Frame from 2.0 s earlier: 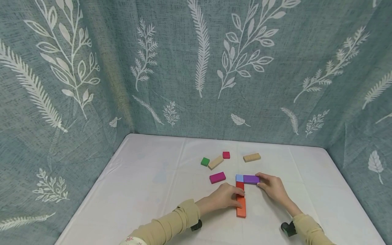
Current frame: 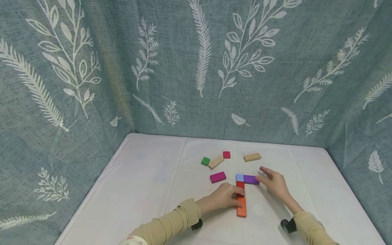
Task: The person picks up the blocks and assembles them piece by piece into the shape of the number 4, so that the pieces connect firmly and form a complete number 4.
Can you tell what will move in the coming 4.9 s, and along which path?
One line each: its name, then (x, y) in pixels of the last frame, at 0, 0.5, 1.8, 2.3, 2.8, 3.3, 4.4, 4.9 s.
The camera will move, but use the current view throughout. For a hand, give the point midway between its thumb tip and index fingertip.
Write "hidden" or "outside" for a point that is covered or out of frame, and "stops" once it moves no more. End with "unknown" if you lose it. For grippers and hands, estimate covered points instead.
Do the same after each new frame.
tan wooden rectangular block: (252, 157) (252, 157) (252, 158) (252, 157) (252, 158) (252, 156) (247, 155) (244, 155)
right hand: (249, 169) (250, 161) (245, 158) (244, 158) (245, 158) (245, 155) (239, 153) (236, 154)

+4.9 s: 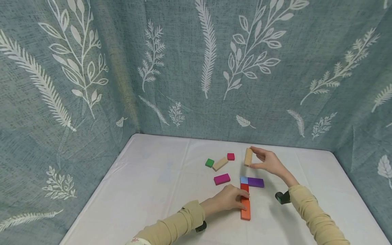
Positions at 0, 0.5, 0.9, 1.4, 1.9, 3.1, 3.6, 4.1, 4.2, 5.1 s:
tan wooden rectangular block: (249, 157) (247, 160) (246, 163) (245, 167) stops

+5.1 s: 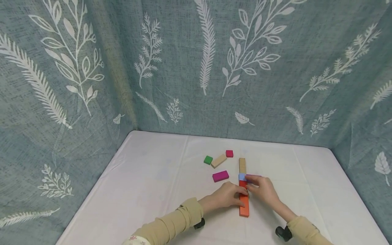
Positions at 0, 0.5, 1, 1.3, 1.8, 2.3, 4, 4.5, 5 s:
left hand: (237, 198) (237, 198) (237, 198) (238, 199) (241, 192) (226, 173) (210, 176) (209, 175) (212, 171)

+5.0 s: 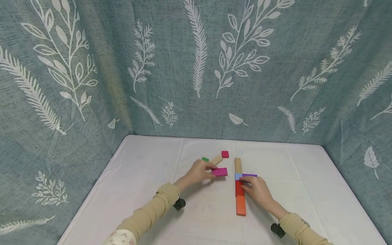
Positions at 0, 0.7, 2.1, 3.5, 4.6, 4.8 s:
magenta rectangular block: (219, 172) (225, 172) (228, 176) stops
left hand: (208, 171) (214, 170) (216, 174) (217, 175) (213, 159) (208, 152)

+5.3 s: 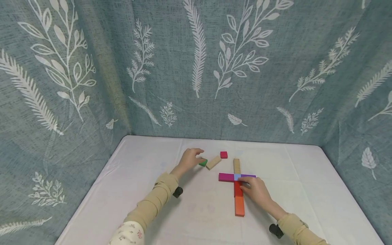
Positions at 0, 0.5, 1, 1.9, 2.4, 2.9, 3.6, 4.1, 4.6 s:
green square block: (203, 162) (203, 161) (203, 162) (202, 161) (203, 160) (208, 164) (212, 171) (213, 173) (213, 174)
left hand: (197, 155) (196, 160) (198, 161) (196, 160) (197, 159) (201, 162) (205, 169) (207, 171) (207, 172)

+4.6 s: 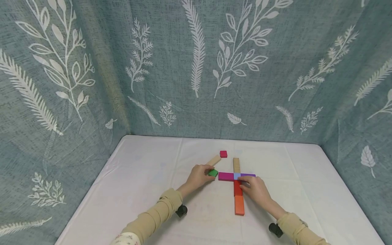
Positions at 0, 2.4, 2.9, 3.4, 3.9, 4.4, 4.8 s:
left hand: (207, 171) (208, 171) (207, 166) (201, 156) (201, 151) (204, 160) (204, 161)

